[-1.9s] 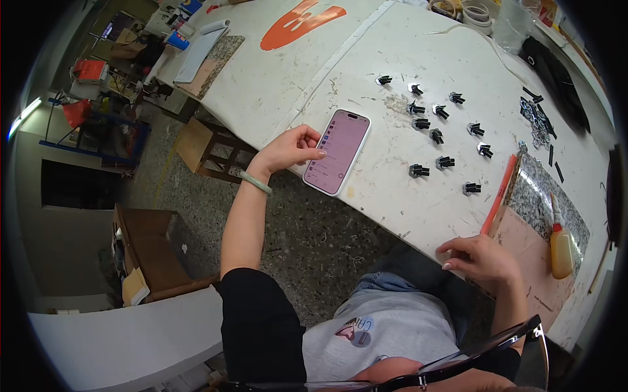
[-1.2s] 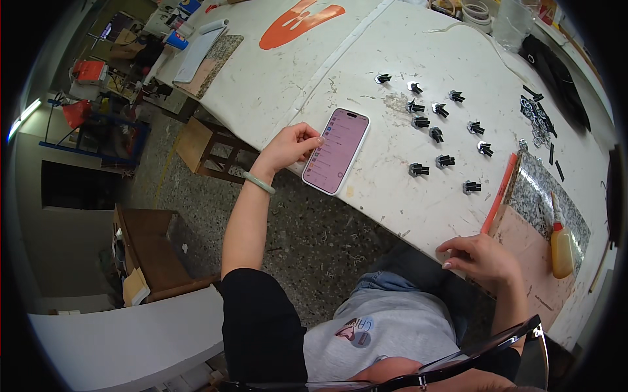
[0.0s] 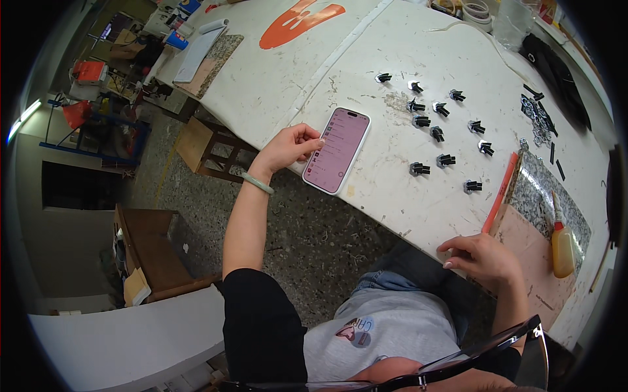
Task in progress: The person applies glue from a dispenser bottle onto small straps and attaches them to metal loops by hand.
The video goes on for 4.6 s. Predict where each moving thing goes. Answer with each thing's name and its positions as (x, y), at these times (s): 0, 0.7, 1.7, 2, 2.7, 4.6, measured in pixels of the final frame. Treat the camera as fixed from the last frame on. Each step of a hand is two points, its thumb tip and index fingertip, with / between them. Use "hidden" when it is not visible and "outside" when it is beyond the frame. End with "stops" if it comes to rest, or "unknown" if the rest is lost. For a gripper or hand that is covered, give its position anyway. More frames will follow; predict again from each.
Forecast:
left hand: (322, 146)/(318, 142) (319, 159)/(321, 142) (317, 170)/(322, 139) (308, 152)/(305, 137) unknown
right hand: (448, 267)/(446, 253) (448, 267)/(447, 252) (449, 267)/(447, 251) (448, 265)/(445, 250) (444, 266)/(443, 248) (542, 206)/(538, 195)

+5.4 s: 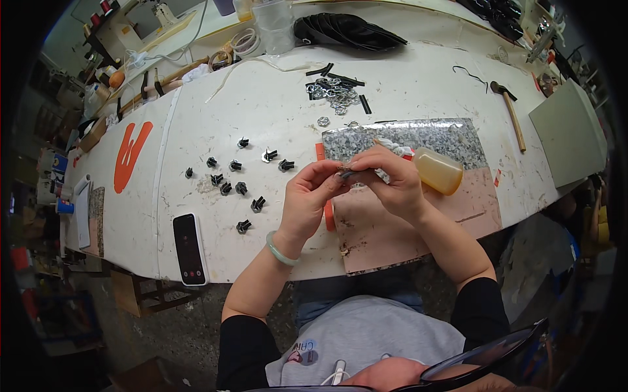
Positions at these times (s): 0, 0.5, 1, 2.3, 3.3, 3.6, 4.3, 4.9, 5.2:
metal loop with black straps: (345, 174) (359, 171) (361, 158) (338, 176) (333, 173) (336, 173) (337, 174) (343, 182) (346, 181)
left hand: (337, 177)/(340, 164) (346, 174)/(353, 165) (337, 161)/(347, 159) (329, 168)/(334, 169) (323, 167)/(327, 163) (325, 173)/(325, 160) (325, 172)/(329, 163) (336, 180)/(342, 171) (340, 181)/(347, 174)
right hand: (359, 178)/(355, 167) (370, 174)/(366, 167) (377, 162)/(370, 153) (353, 182)/(344, 166) (354, 187)/(348, 185) (354, 185)/(350, 180) (356, 190)/(349, 185) (356, 182)/(350, 178) (356, 177)/(353, 171)

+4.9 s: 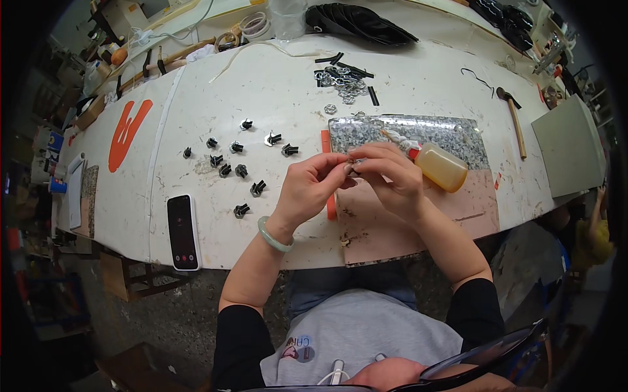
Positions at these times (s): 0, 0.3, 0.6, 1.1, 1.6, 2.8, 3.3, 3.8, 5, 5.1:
right hand: (365, 170)/(360, 166) (365, 166)/(363, 160) (364, 165)/(358, 150) (365, 162)/(361, 153) (362, 165)/(361, 156) (371, 162)/(368, 156) (371, 159)/(372, 144) (366, 173)/(366, 170) (371, 168)/(365, 136) (372, 167)/(365, 135)

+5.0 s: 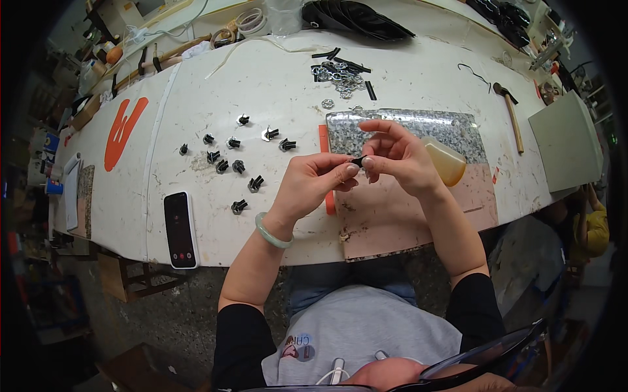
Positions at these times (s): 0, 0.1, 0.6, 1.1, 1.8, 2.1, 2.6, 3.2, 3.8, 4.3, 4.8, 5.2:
glue bottle with red cap: (446, 163) (446, 163) (446, 163) (427, 162) (410, 183) (411, 180) (412, 182) (411, 182) (410, 179) (406, 185) (414, 172) (436, 138)
metal loop with black straps: (357, 164) (357, 163) (351, 152) (349, 145) (345, 147) (346, 148) (347, 152) (346, 151) (347, 151) (342, 149) (340, 146) (340, 140)
left hand: (350, 168)/(355, 162) (349, 167)/(353, 163) (344, 154)/(350, 157) (341, 147)/(350, 147) (336, 148)/(345, 152) (336, 148)/(345, 152) (339, 150)/(347, 152) (337, 151)/(346, 152) (338, 152)/(347, 151) (334, 149)/(344, 149) (328, 145)/(340, 144) (331, 143)/(340, 140)
right hand: (370, 162)/(363, 130) (371, 160)/(363, 129) (427, 132)/(428, 101) (424, 183)/(431, 140) (408, 206)/(412, 158) (409, 203)/(414, 155) (410, 204)/(414, 156) (407, 208)/(411, 160) (407, 203)/(411, 155) (403, 209)/(408, 161) (409, 196)/(416, 149) (426, 145)/(441, 110)

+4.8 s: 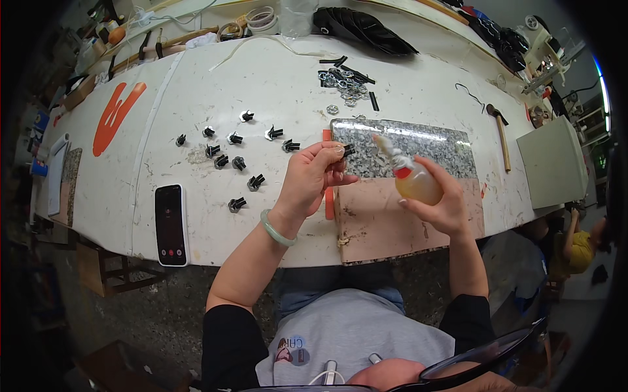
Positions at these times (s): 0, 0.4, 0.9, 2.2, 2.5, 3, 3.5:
glue bottle with red cap: (414, 181) (435, 152) (432, 150) (441, 142) stops
small black strap: hidden hidden hidden hidden hidden (320, 62) (321, 96)
left hand: (335, 149)/(347, 149) (338, 147)/(346, 146) (335, 148)/(341, 146) (267, 73)/(265, 69) (320, 69)/(319, 66) (317, 68)/(310, 66) (320, 96)/(318, 93)
right hand: (407, 204)/(417, 160) (426, 157)/(441, 126) (427, 153)/(436, 128) (439, 142)/(452, 123) (432, 146)/(448, 122) (448, 149)/(469, 124) (392, 153)/(393, 149)

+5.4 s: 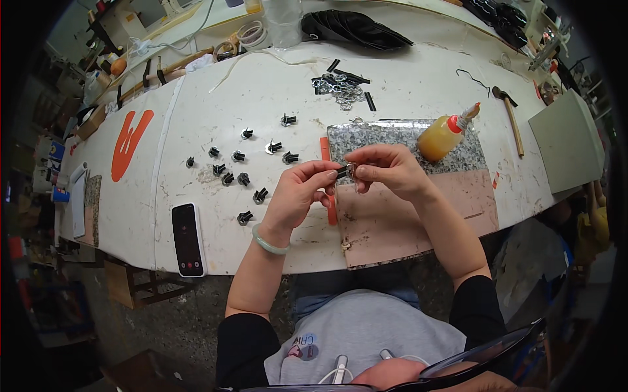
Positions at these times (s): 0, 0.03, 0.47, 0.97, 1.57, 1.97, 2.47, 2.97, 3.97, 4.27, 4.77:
small black strap: (341, 171) (342, 171) (347, 170) (333, 169) (344, 163) (352, 164) (351, 169) (349, 173) (346, 170) (350, 177) (349, 172)
left hand: (331, 173)/(339, 167) (331, 174)/(339, 168) (333, 170)/(341, 165) (334, 175)/(333, 158) (333, 167)/(336, 154) (342, 168)/(350, 153) (338, 177)/(348, 168) (341, 175)/(346, 170) (339, 175)/(340, 162) (342, 179)/(348, 172) (338, 170)/(351, 168)
right hand: (362, 170)/(349, 159) (361, 170)/(348, 160) (356, 175)/(343, 161) (350, 183)/(345, 167) (360, 171)/(354, 160) (366, 152)/(357, 135) (362, 163)/(357, 159) (362, 164)/(351, 158) (355, 172)/(348, 160) (359, 170)/(353, 160) (362, 170)/(354, 162)

